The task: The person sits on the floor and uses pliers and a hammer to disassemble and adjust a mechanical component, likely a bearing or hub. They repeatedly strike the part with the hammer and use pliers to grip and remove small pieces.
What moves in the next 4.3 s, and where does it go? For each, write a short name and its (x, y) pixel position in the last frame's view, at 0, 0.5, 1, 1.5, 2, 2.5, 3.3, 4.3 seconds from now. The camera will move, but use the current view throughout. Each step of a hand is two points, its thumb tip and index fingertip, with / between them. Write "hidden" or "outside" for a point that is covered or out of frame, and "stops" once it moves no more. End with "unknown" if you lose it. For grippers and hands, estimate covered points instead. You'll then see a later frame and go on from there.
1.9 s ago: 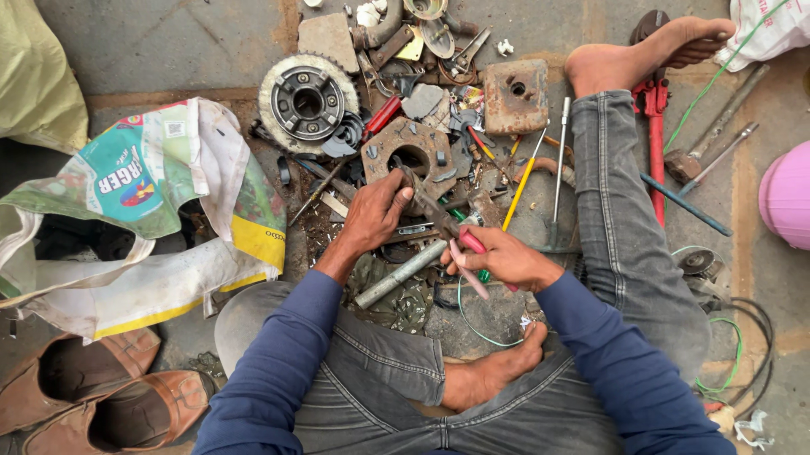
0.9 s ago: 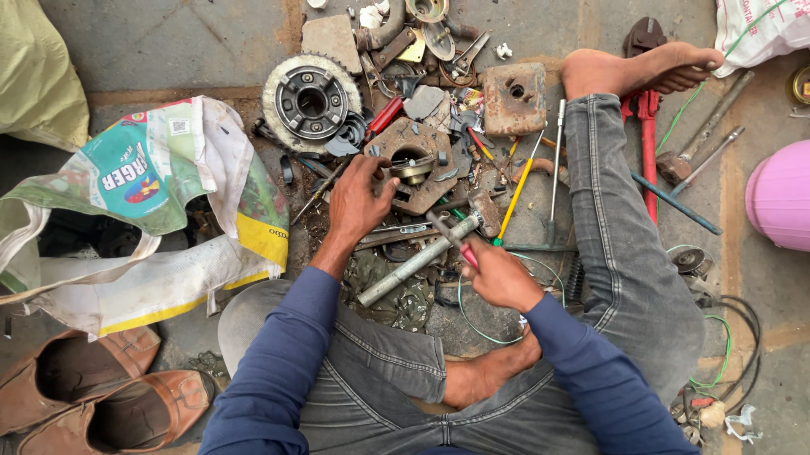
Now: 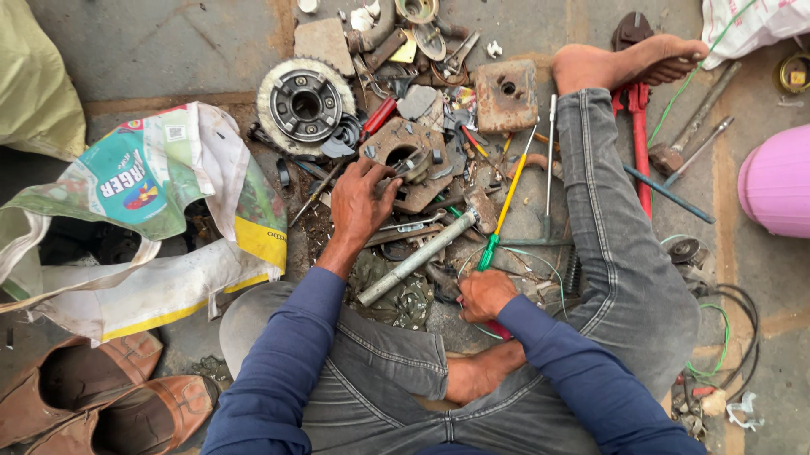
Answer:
red and pink handled pliers: (466, 301) (457, 294) (485, 285) (532, 249) (434, 297) (415, 281) (402, 263) (387, 260)
left hand: (399, 183)/(389, 175) (382, 174)/(371, 169) (423, 285)/(403, 261) (438, 291)/(432, 263) (454, 300)/(450, 277) (428, 301)/(416, 270) (421, 287)/(408, 282) (408, 275)/(402, 265)
right hand: (461, 315)/(469, 295) (466, 317)/(471, 290) (502, 297)/(502, 285) (527, 264)/(543, 252) (478, 331)/(471, 303) (446, 186)/(432, 172) (419, 186)/(425, 184) (418, 157)/(425, 152)

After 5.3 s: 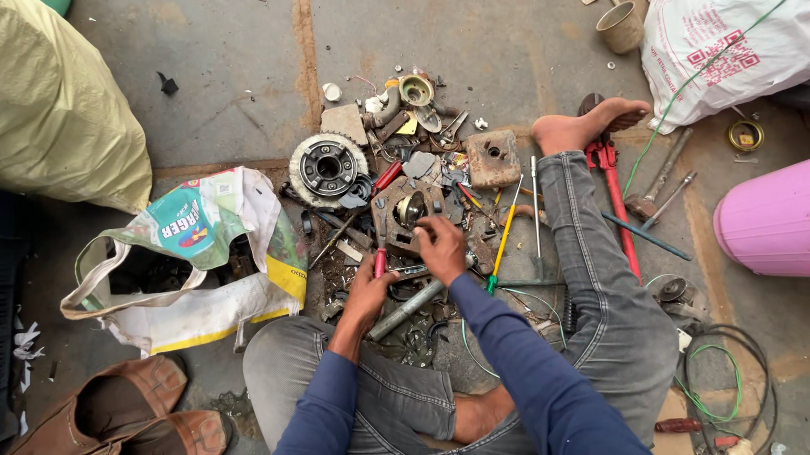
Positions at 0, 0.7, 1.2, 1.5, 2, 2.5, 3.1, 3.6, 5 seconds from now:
left hand: (396, 274)/(388, 265) (404, 278)/(396, 269) (408, 280)/(398, 263) (408, 280)/(402, 269) (405, 279)/(400, 271) (404, 278)/(396, 260) (403, 281)/(397, 272) (404, 280)/(397, 273) (395, 254)/(399, 274)
right hand: (418, 229)/(420, 224) (418, 222)/(423, 227) (418, 221)/(422, 227) (417, 220)/(421, 225) (409, 220)/(416, 224) (410, 220)/(414, 221) (410, 219)/(412, 219) (410, 219)/(412, 220) (456, 326)/(459, 316)

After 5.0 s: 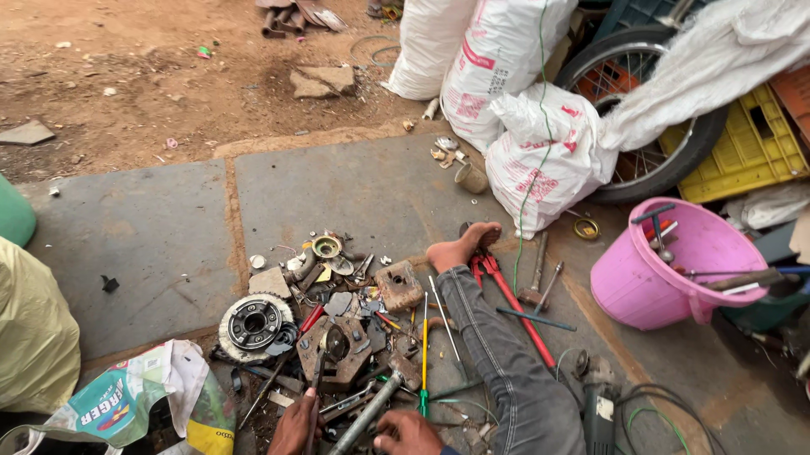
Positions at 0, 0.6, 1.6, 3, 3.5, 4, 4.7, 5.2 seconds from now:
red and pink handled pliers: (315, 385) (310, 388) (304, 385) stops
left hand: (312, 383)/(322, 405) (318, 389)/(315, 409) (318, 399)/(306, 408) (325, 392)/(306, 409) (323, 391)/(305, 412) (322, 387)/(297, 406) (320, 386)/(299, 406) (321, 389)/(302, 413)
right hand: (380, 442)/(384, 433) (385, 439)/(390, 430) (401, 408)/(406, 399) (427, 386)/(431, 373) (415, 388)/(422, 372) (441, 361)/(444, 347) (415, 394)/(429, 384) (427, 399)/(432, 389)

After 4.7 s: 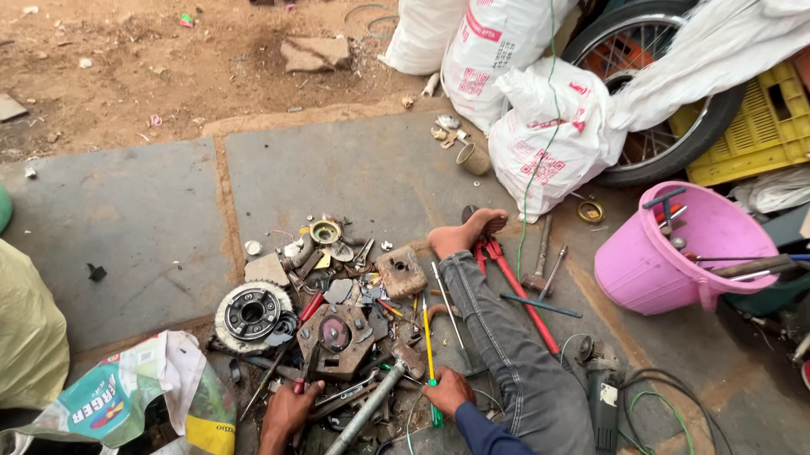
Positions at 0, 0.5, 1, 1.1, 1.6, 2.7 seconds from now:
long yellow screwdriver with green handle: (429, 353) (429, 339) (404, 364) (404, 370) (390, 359) (385, 356)
left hand: (324, 379)/(302, 399) (325, 382)/(306, 406) (329, 388)/(306, 402) (327, 389)/(303, 403) (321, 394)/(299, 399) (320, 398)/(304, 403)
right hand: (421, 385)/(434, 374) (436, 392)/(440, 382) (448, 400)/(450, 374) (447, 401)/(447, 375) (432, 382)/(431, 362) (426, 368)/(426, 355)

